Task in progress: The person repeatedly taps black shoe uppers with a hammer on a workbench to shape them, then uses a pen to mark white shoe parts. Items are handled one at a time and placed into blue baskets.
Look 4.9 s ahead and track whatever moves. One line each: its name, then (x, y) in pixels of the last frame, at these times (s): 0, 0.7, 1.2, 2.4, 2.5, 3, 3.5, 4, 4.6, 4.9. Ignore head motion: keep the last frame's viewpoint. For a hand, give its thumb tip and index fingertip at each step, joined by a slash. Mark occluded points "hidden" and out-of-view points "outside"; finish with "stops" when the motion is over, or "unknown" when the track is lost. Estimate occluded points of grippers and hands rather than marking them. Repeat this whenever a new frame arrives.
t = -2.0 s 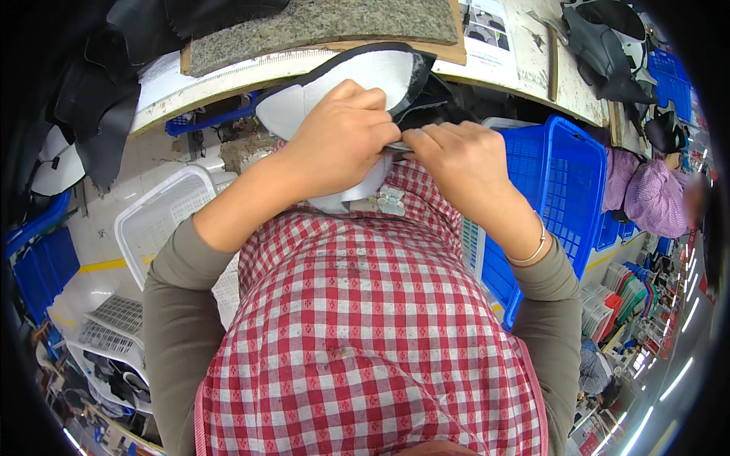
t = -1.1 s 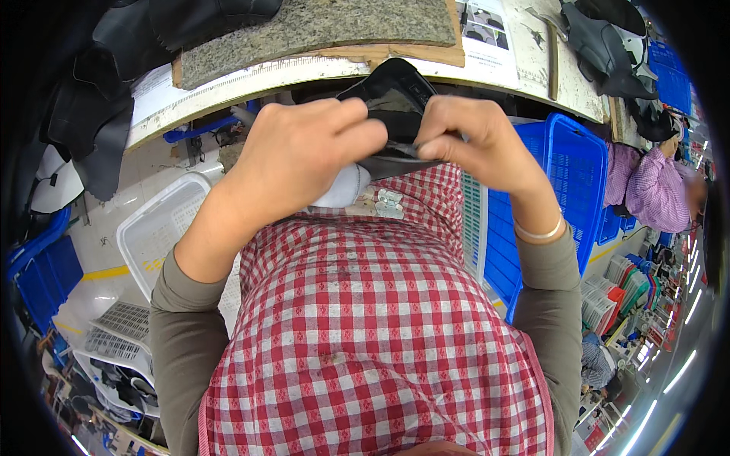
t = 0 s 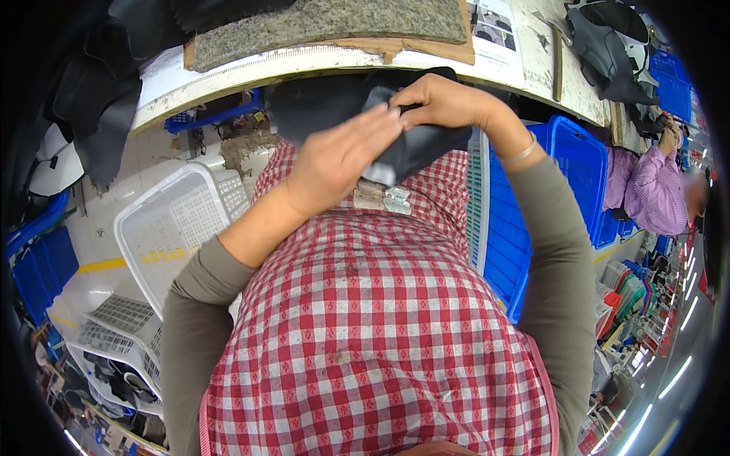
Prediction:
black leather shoe upper: (371, 120) (371, 136) (369, 139) (367, 148) (367, 148) (371, 148) (375, 146) stops
left hand: (373, 141)/(401, 121) (381, 126)/(383, 116) (369, 132)/(381, 117) (366, 134)/(376, 126) (367, 134)/(377, 125) (367, 133)/(376, 124) (363, 146)/(364, 132) (391, 152)/(390, 143) (392, 120)/(395, 117) (386, 120)/(393, 117)
right hand: (396, 130)/(393, 119) (398, 145)/(400, 138) (404, 145)/(409, 128) (397, 138)/(411, 123) (397, 137)/(412, 123) (395, 140)/(407, 124) (419, 149)/(433, 124) (412, 145)/(428, 125) (413, 146)/(433, 132) (414, 142)/(438, 126)

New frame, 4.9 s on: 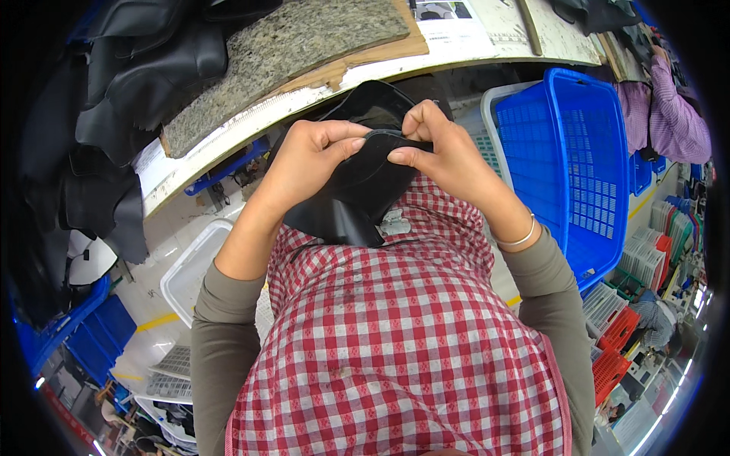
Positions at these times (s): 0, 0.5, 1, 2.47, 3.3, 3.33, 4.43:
hammer with wooden handle: (527, 16) (527, 16) (527, 16) (527, 16) (527, 16) (527, 16) outside
black leather shoe upper: (359, 169) (358, 171) (353, 174) (321, 198) outside outside outside
left hand: (359, 143)/(367, 136) (358, 148)/(369, 138) (367, 151)/(367, 150) (337, 172)/(338, 173) (443, 46)/(474, 16) (435, 27)/outside (301, 3)/outside
right hand: (393, 155)/(412, 131) (386, 159)/(401, 143) (371, 168)/(390, 137) (348, 201)/(359, 167) (462, 51)/(469, 36) (446, 24)/(449, 22) (532, 13)/(520, 22)

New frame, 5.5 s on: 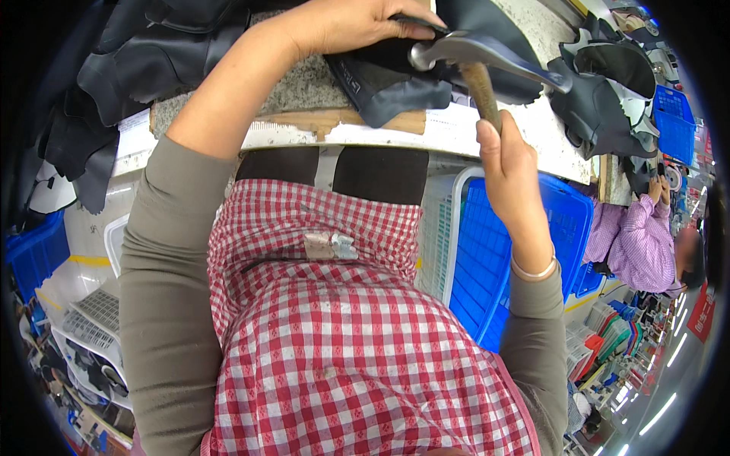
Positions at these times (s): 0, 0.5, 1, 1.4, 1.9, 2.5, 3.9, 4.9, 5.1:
hammer with wooden handle: (479, 80) (421, 103) (490, 55) (410, 91) (424, 90) (420, 94) (387, 93) (419, 77) (387, 74)
black leather shoe upper: (416, 57) (431, 41) (380, 44) (341, 51) (348, 60) (361, 59) hidden hidden hidden
black leather shoe upper: (182, 14) (182, 14) (182, 14) (182, 14) (182, 14) (182, 14) (182, 14) (389, 38) (388, 39)
left hand: (424, 38)/(442, 28) (366, 51)/(327, 16) unknown
right hand: (457, 121)/(473, 130) (428, 134)/(445, 136) (490, 126)/(495, 130) (418, 123)/(433, 129) (439, 120)/(457, 125) (428, 131)/(441, 134) (400, 124)/(421, 118) (425, 96)/(444, 103) (394, 94)/(420, 99)

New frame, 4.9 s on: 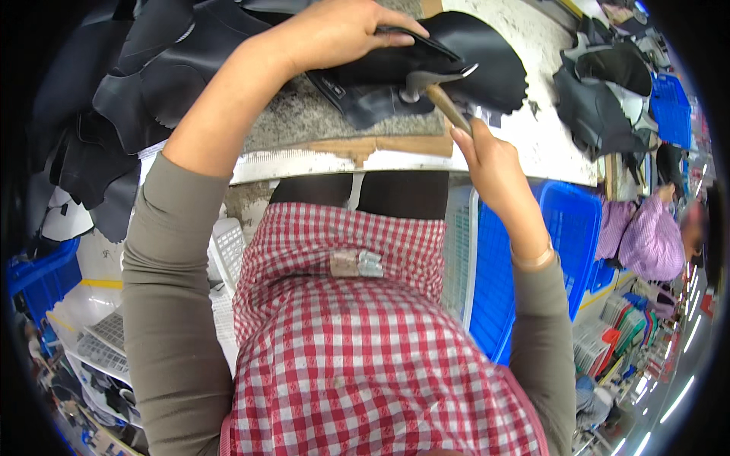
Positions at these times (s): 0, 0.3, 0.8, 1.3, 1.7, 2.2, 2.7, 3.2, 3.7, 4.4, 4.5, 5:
hammer with wooden handle: (441, 100) (412, 100) (421, 107) (531, 113) (467, 124) (408, 94) (439, 84) (400, 94) (407, 182) (450, 105) (428, 98) (423, 47)
black leather shoe upper: (416, 66) (416, 69) (424, 57) (365, 41) (423, 106) (384, 53) (362, 69) (365, 72) (164, 292) hidden hidden hidden
black leather shoe upper: (303, 4) (303, 4) (303, 4) (303, 4) (303, 4) (303, 4) (303, 4) (303, 4) (303, 4) (402, 35) (388, 42) (364, 41)
left hand: (400, 41)/(410, 34) (411, 42)/(420, 33) (339, 79)/(296, 29) outside (421, 79)/(443, 28) (344, 59)/(399, 19) (344, 69)/(358, 30) (349, 78)/(364, 31) (137, 268)/(120, 229) (356, 25)/(376, 6) (361, 32)/(371, 18) (372, 3)/outside
right hand: (451, 121)/(467, 126) (424, 121)/(445, 124) (424, 138)/(430, 147) (518, 178)/(522, 172) (466, 150)/(477, 162) (418, 123)/(435, 130) (447, 114)/(464, 121) (417, 125)/(434, 133) (431, 221)/(443, 213) (453, 144)/(467, 147) (442, 128)/(459, 128) (425, 78)/(448, 88)

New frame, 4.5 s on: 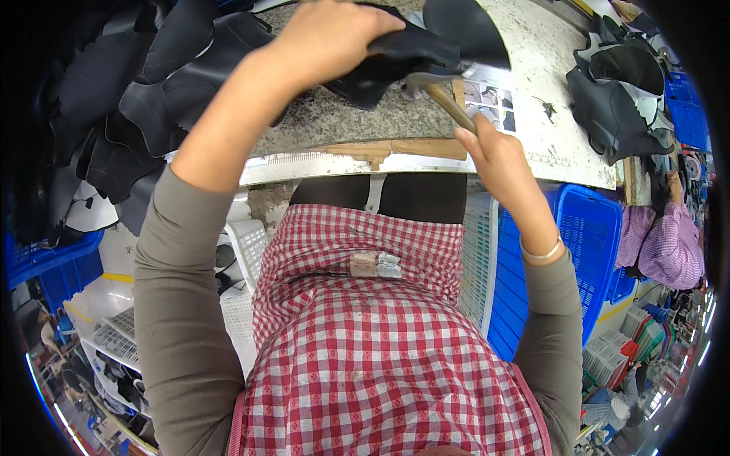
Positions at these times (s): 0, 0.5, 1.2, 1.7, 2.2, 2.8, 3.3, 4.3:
hammer with wooden handle: (444, 101) (437, 52) (380, 73) (459, 88) (444, 113) (435, 91) (446, 75) (438, 125)
black leather shoe upper: (399, 48) (379, 49) (377, 18) (360, 52) (413, 62) (390, 80) (389, 77) hidden
black leather shoe upper: (200, 82) (200, 82) (200, 82) (200, 82) (200, 82) (200, 82) (220, 71) (255, 55)
left hand: (377, 40)/(386, 26) (385, 11)/(389, 3) (318, 69)/(293, 39) outside (399, 36)/(433, 9) (378, 78)/(382, 29) (354, 53)/(368, 18) (275, 59)/(239, 25)
right hand: (458, 130)/(475, 131) (439, 82)/(462, 91) (397, 115)/(408, 115) (469, 144)/(480, 139) (452, 142)/(467, 150) (448, 124)/(466, 130) (442, 104)/(453, 122) (442, 170)/(432, 186)

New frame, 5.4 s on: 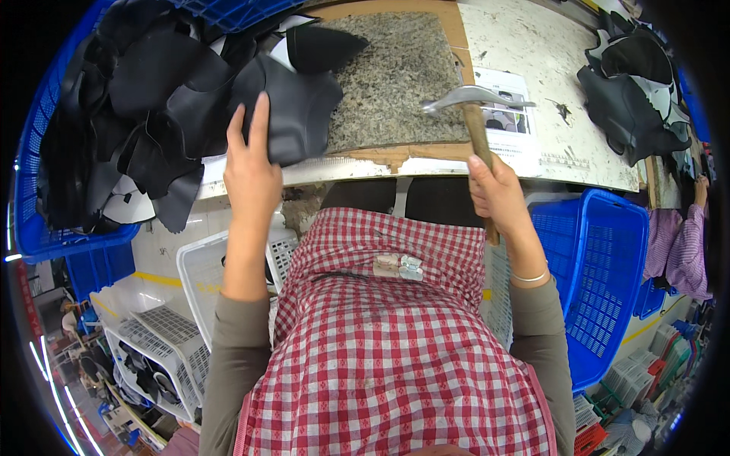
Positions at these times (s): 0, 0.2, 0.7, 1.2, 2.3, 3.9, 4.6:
hammer with wooden handle: (474, 125) (468, 127) (417, 126) (423, 110) (476, 124) (438, 126) (439, 85)
black leather shoe upper: (287, 100) (324, 56) (426, 84) (420, 67) (419, 72) (363, 79) (350, 92)
left hand: (256, 157)/(260, 96) (257, 106)/(272, 49) (345, 104)/(388, 72) (383, 49)/(394, 34) (384, 112)/(355, 95) (341, 103)/(348, 52) (340, 92)/(334, 53)
right hand: (472, 158)/(477, 176) (459, 159)/(470, 170) (433, 165)/(449, 161) (439, 132)/(463, 131) (478, 148)/(481, 162) (456, 156)/(472, 160) (432, 115)/(446, 114)

